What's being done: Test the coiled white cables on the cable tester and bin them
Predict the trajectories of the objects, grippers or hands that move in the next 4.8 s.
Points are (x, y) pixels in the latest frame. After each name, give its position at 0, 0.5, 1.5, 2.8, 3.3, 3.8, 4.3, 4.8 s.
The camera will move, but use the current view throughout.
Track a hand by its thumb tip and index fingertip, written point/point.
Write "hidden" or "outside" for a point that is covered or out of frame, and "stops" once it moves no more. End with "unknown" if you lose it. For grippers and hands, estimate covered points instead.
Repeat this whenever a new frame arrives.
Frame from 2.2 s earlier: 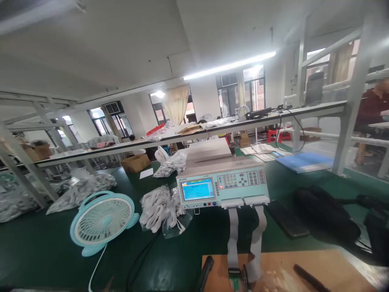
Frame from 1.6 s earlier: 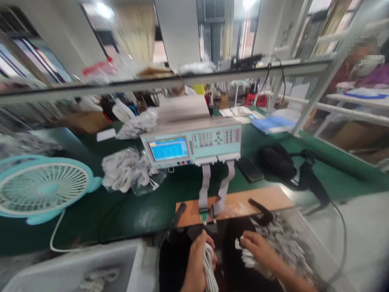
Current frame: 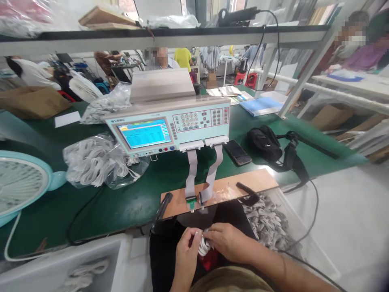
coiled white cable: (204, 246) (207, 234) (209, 230) hidden hidden (205, 229) (205, 234) hidden
coiled white cable: hidden hidden hidden (81, 267) (115, 258) (165, 245) (189, 215) (204, 232)
coiled white cable: hidden hidden hidden hidden hidden (150, 266) (183, 235) (197, 252)
left hand: (201, 233)/(201, 238) (202, 226)/(200, 225) (193, 216)/(196, 224) (94, 256)/(77, 272) unknown
right hand: (211, 241)/(204, 239) (208, 218)/(209, 223) (202, 211)/(202, 218) unknown

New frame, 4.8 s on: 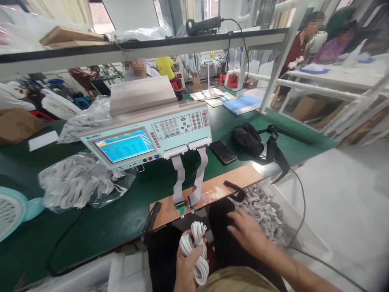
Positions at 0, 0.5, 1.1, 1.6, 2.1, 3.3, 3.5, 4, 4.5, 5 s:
coiled white cable: (199, 236) (205, 253) (202, 244) (199, 238) (195, 234) (192, 228) (193, 228) (205, 245) hidden hidden
coiled white cable: (194, 258) (178, 256) (187, 240) (180, 240) (175, 236) (172, 230) (173, 230) (184, 242) (205, 245) (213, 229)
left hand: (202, 242)/(192, 231) (189, 244)/(185, 239) (198, 238)/(196, 237) (191, 231)/(185, 231) (184, 224)/(178, 229) (184, 220)/(181, 225) (183, 221)/(181, 225) (193, 229)/(187, 231) (195, 226)/(202, 224) (211, 253)/(209, 240)
right hand: (232, 226)/(229, 216) (207, 240)/(208, 244) (195, 223)/(197, 228) (194, 219)/(197, 225) (192, 218)/(197, 223) (192, 217)/(194, 223) (192, 217)/(192, 222) (200, 226)/(205, 231) (216, 241)/(213, 230) (215, 223)/(210, 222)

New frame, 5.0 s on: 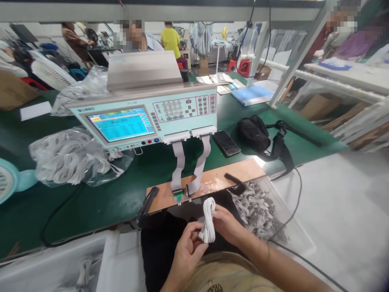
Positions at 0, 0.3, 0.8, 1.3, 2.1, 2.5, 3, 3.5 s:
coiled white cable: (208, 220) (206, 222) (205, 252) (196, 228) (194, 222) (192, 221) stops
left hand: (204, 242)/(203, 229) (202, 238)/(204, 235) (204, 246)/(199, 247) (192, 225)/(191, 222) (184, 213)/(187, 216) (183, 210)/(188, 212) (181, 206)/(185, 212) (180, 204)/(185, 213)
right hand: (212, 214)/(207, 213) (209, 219)/(208, 206) (206, 246)/(204, 244) (192, 209)/(194, 215) (188, 203)/(192, 211) stops

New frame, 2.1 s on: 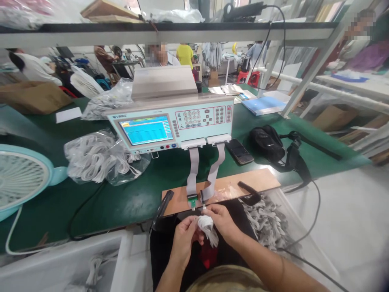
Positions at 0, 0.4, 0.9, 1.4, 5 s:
left hand: (198, 219)/(200, 223) (197, 216)/(201, 219) (195, 211)/(198, 218) (194, 209)/(198, 219) unknown

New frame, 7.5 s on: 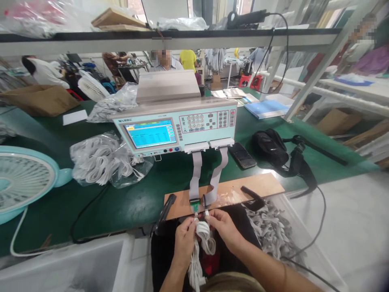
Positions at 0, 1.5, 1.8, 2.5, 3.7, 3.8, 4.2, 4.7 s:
coiled white cable: (205, 236) (203, 225) (204, 226) hidden hidden hidden hidden hidden
coiled white cable: (195, 268) hidden hidden (212, 278) outside (220, 291) (212, 234) (212, 235)
left hand: (197, 219)/(201, 221) (197, 214)/(199, 223) (198, 214)/(198, 223) (210, 219)/(211, 232) (218, 267)/(214, 274) (213, 258)/(211, 268) (205, 225)/(205, 226) (204, 224)/(205, 232)

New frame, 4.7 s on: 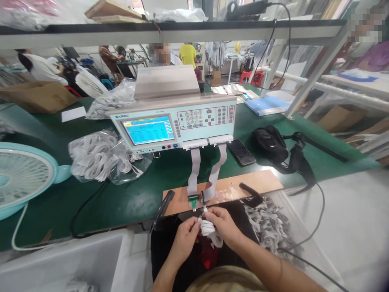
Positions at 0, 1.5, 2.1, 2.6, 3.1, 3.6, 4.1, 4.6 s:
coiled white cable: hidden outside hidden hidden (195, 218) (205, 238) (220, 246) (217, 277)
coiled white cable: hidden hidden hidden hidden (193, 239) (202, 281) (194, 282) (199, 282)
left hand: (202, 220)/(202, 229) (70, 288)/outside unknown

